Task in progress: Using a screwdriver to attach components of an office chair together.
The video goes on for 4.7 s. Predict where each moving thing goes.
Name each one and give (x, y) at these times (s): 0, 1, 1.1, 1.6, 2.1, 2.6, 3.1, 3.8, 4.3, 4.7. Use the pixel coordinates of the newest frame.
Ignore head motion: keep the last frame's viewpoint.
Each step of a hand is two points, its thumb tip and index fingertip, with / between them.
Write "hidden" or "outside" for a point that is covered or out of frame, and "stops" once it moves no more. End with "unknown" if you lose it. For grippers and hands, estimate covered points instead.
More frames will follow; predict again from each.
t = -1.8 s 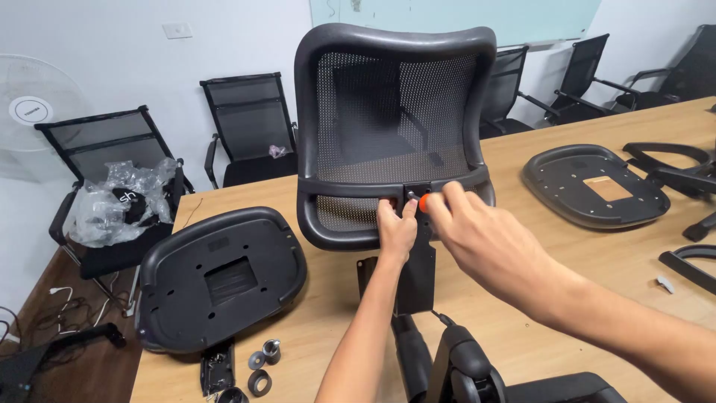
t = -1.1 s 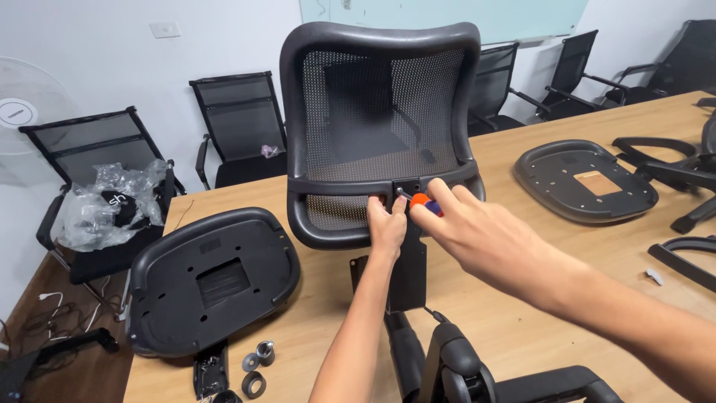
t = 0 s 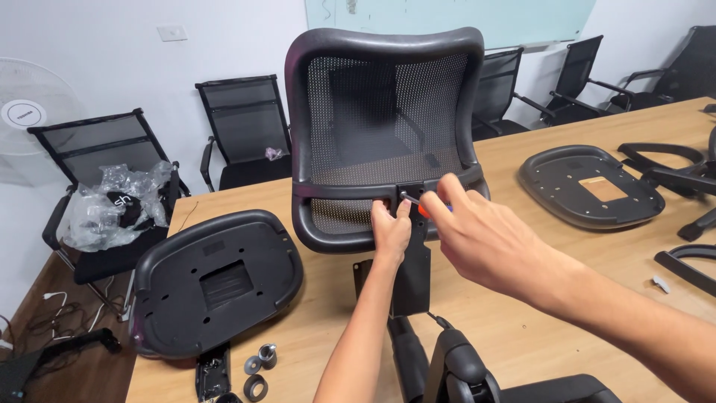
right hand: (446, 235)/(437, 206) (432, 214)/(440, 181) (445, 225)/(427, 181) (429, 211)/(444, 192) (435, 208)/(446, 193) (427, 214)/(443, 201) (425, 215)/(432, 190) (427, 223)/(435, 185) (432, 213)/(447, 193) (426, 214)/(442, 199)

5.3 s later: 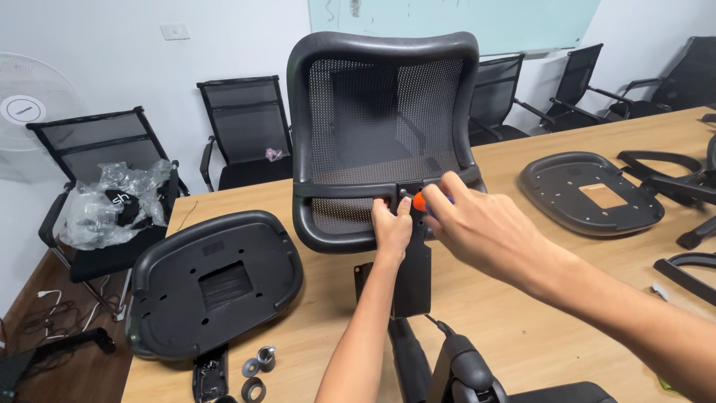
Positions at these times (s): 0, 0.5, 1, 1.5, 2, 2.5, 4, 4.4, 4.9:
right hand: (430, 224)/(440, 202) (455, 221)/(437, 200) (423, 220)/(438, 208) (453, 214)/(439, 195) (462, 218)/(431, 193) (449, 221)/(425, 187) (460, 222)/(442, 200) (435, 219)/(444, 199) (441, 223)/(451, 204)

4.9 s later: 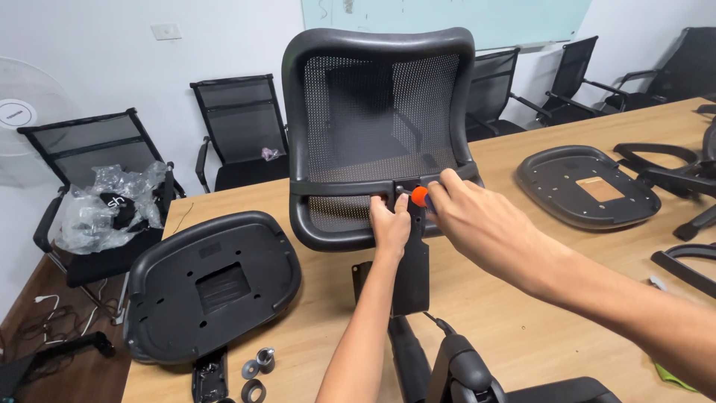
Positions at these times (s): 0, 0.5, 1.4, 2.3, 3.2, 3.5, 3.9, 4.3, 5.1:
orange and blue screwdriver: (420, 196) (421, 196) (417, 202) (440, 220) (491, 242) (518, 260) (585, 270) (614, 302) (524, 322)
black mesh chair backrest: (380, 139) (380, 139) (383, 139) (396, 135) (407, 168) (414, 170) (405, 178) stops
small dark screw: (399, 188) (398, 189) (399, 190) (410, 205) (466, 272) stops
left hand: (404, 194)/(396, 193) (403, 194)/(394, 188) (405, 195)/(396, 192) (414, 209)/(402, 204) (438, 276)/(430, 267) (446, 296)/(432, 286) (614, 333)/(613, 317) (607, 324)/(600, 319) (471, 356)/(468, 342)
right hand: (435, 219)/(444, 200) (447, 215)/(446, 199) (450, 218)/(444, 203) (443, 232)/(469, 231) (506, 258)/(514, 245) (535, 275)/(531, 258) (597, 295)/(581, 270) (606, 314)/(603, 312) (529, 328)/(520, 326)

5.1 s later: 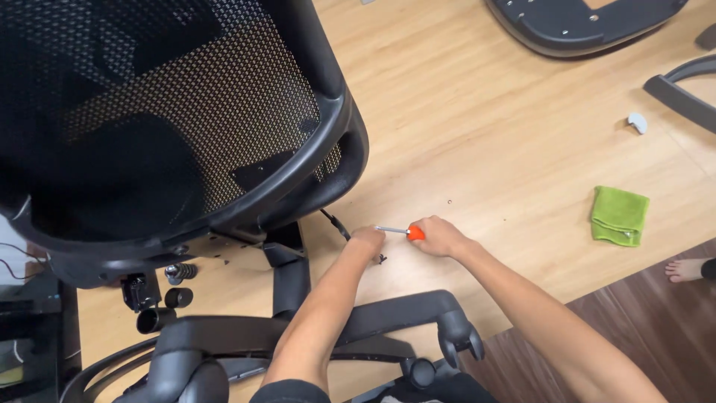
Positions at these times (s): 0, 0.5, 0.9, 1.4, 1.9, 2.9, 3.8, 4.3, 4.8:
orange and blue screwdriver: (413, 233) (413, 228) (417, 204) (442, 199) (265, 270) (167, 257) (165, 150) (173, 206) (118, 207)
black mesh chair backrest: (168, 118) (168, 118) (168, 118) (168, 118) (168, 118) (144, 45) (118, 4) (103, 1) (106, 0)
small dark screw: hidden hidden (398, 198) (395, 195) (217, 270) (136, 256) (142, 165) (140, 139) (40, 184)
left hand: (371, 261)/(373, 245) (386, 240)/(383, 238) (395, 193)/(401, 194) (388, 185)/(400, 180) outside (161, 228)/(169, 192) (152, 172)/(147, 135) (134, 150)/(132, 126) (137, 144)/(139, 127)
right hand: (414, 240)/(410, 236) (412, 235)/(410, 232) (411, 215)/(407, 210) (397, 206)/(397, 183) (224, 288)/(232, 268) (142, 264)/(146, 249) (135, 162)/(173, 174) (183, 232)/(179, 183) (130, 229)/(128, 199)

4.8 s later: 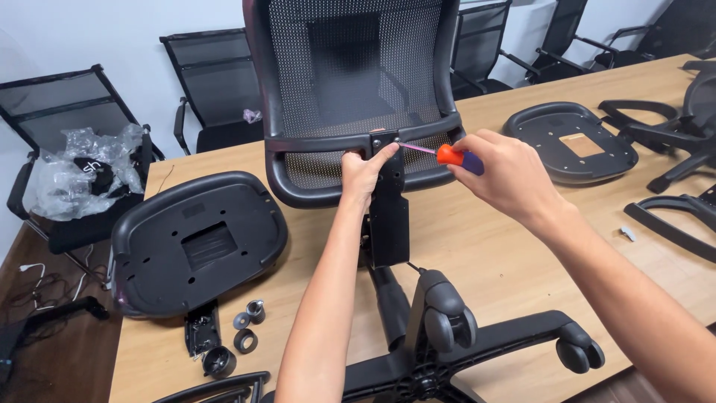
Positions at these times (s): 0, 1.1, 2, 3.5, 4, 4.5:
orange and blue screwdriver: (447, 156) (428, 144) (425, 136) (424, 145) (420, 140) (418, 141)
right hand: (450, 168)/(457, 151) (457, 157)/(441, 142) (462, 148)/(452, 129) (427, 157)/(452, 154) (429, 156)/(444, 140) (449, 156)/(440, 138)

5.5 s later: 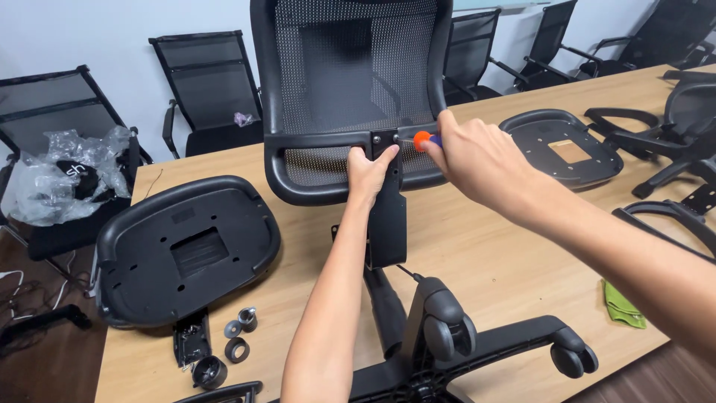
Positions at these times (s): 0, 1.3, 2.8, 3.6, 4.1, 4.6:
right hand: (424, 146)/(451, 136) (426, 143)/(452, 149) (428, 158)/(450, 131) (460, 153)/(449, 136) (440, 168)/(448, 139) (426, 159)/(440, 154)

